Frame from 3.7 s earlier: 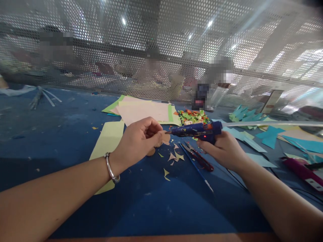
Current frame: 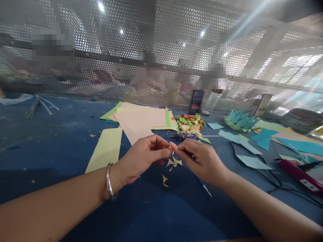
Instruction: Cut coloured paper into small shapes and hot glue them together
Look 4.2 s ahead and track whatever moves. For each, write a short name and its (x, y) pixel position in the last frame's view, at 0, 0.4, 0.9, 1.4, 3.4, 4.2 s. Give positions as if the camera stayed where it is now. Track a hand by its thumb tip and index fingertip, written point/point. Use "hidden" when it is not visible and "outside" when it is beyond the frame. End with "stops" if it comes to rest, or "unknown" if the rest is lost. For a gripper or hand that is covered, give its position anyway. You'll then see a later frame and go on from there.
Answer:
blue hot glue gun: (184, 136) (184, 136) (190, 138) (183, 126) (163, 121) (181, 128)
small peach paper cutout: (173, 147) (172, 150) (167, 154) hidden (164, 158) (164, 158)
long translucent glue stick: (210, 136) (210, 136) hidden hidden (232, 133) (212, 124)
left hand: (174, 150)/(172, 149) (177, 153)/(174, 158) (171, 154)/(161, 160) (186, 149)/(184, 151) (182, 138)/(188, 152) (218, 222)/(222, 195)
right hand: (177, 151)/(180, 159) (177, 154)/(178, 161) (197, 142)/(201, 144) (190, 139)/(197, 142) (201, 130)/(197, 139) (188, 142)/(195, 148)

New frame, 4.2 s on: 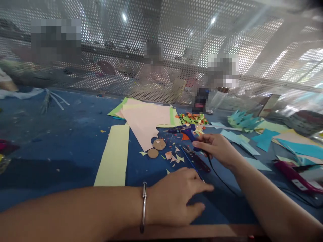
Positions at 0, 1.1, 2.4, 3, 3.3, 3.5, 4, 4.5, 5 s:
long yellow paper strip: (114, 160) (114, 160) (135, 192) (157, 182) (153, 178) (149, 174) (151, 169) stops
dark red-handled snips: (197, 160) (197, 153) (207, 146) (193, 143) (192, 133) (187, 134) (187, 139) (187, 146) (185, 148)
long translucent glue stick: (215, 126) (217, 138) stops
left hand: (214, 210)/(219, 190) (131, 124)/(130, 119) (177, 150)/(177, 152) (189, 151)/(187, 152) (185, 146)/(182, 150) (174, 144)/(173, 148) (173, 140)/(172, 147) (173, 140)/(173, 144) (174, 142)/(173, 149)
right hand: (192, 143)/(197, 148) (193, 154)/(197, 155) (208, 145)/(207, 146) (184, 149)/(191, 152) (191, 136)/(186, 145) (188, 133)/(182, 144) (187, 136)/(183, 145) (182, 148)/(188, 154) (183, 148)/(189, 156)

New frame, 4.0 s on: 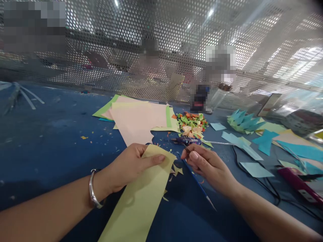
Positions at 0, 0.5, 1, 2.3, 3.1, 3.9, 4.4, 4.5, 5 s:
long yellow paper strip: (140, 198) (143, 195) (144, 199) (144, 201) (145, 200) (145, 202) (144, 207) (144, 209) (141, 215)
dark red-handled snips: (188, 152) (188, 161) (186, 164) (187, 164) (188, 164) (187, 164) (187, 166) (187, 167) (188, 169)
left hand: (170, 158)/(170, 165) (170, 157)/(171, 160) (173, 161)/(170, 169) (174, 161)/(171, 169) (174, 162)/(170, 169) (172, 164)/(170, 170) (174, 166)/(171, 172) stops
right hand: (189, 152)/(183, 160) (183, 166)/(189, 172) (183, 168)/(191, 176) (184, 169)/(190, 175) (185, 168)/(194, 177) (185, 169)/(195, 178) (185, 169)/(196, 180) (185, 170)/(196, 181) (185, 173)/(194, 182)

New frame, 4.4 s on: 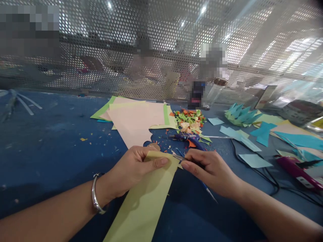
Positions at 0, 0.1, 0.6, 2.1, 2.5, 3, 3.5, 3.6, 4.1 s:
long yellow paper strip: (143, 200) (143, 202) (141, 209) (146, 205) (151, 203) (149, 202) (148, 205) (148, 206) (151, 209)
left hand: (171, 160)/(169, 167) (171, 161)/(169, 168) (172, 162)/(169, 169) (172, 163)/(171, 168) (174, 164)/(172, 171) (176, 165)/(172, 172) (175, 166)/(171, 172) (175, 166)/(171, 172) (176, 168)/(172, 175)
right hand: (182, 163)/(193, 172) (182, 164)/(194, 173) (182, 167)/(192, 175) (184, 166)/(193, 175) (184, 166)/(194, 176) (182, 168)/(194, 177) stops

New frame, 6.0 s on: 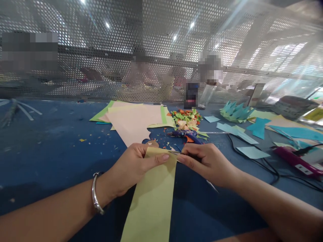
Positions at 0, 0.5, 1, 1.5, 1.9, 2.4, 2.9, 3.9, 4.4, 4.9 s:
long yellow paper strip: (153, 198) (153, 201) (153, 202) (153, 203) (152, 205) (153, 206) (152, 207) (150, 210) (149, 211) (151, 206)
left hand: (174, 157)/(171, 164) (174, 157)/(172, 164) (174, 158)/(171, 166) (174, 159)/(171, 167) (174, 160)/(171, 168) (174, 160)/(171, 169) (175, 163)/(174, 171) (177, 164)/(175, 172) (176, 165)/(175, 172) (174, 161)/(173, 165)
right hand: (177, 157)/(191, 166) (177, 158)/(191, 167) (177, 158)/(191, 167) (176, 159)/(190, 168) (177, 160)/(192, 169) (177, 159)/(190, 168) (176, 161)/(189, 169) (176, 162)/(188, 171) (176, 163)/(187, 172) (177, 160)/(190, 169)

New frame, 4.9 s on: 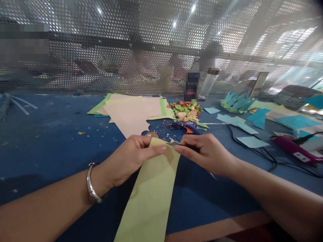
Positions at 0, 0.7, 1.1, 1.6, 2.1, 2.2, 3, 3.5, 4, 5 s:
long yellow paper strip: (150, 192) (151, 193) (151, 196) (152, 195) (152, 194) (153, 194) (159, 194) (161, 192) (161, 197) (163, 199)
left hand: (172, 149)/(172, 153) (172, 146)/(171, 151) (172, 148)/(172, 154) (172, 150)/(173, 156) (173, 150)/(173, 158) (172, 150)/(173, 158) (174, 152)/(175, 157) (174, 151)/(177, 155) (176, 153)/(178, 156) (177, 157)/(181, 158)

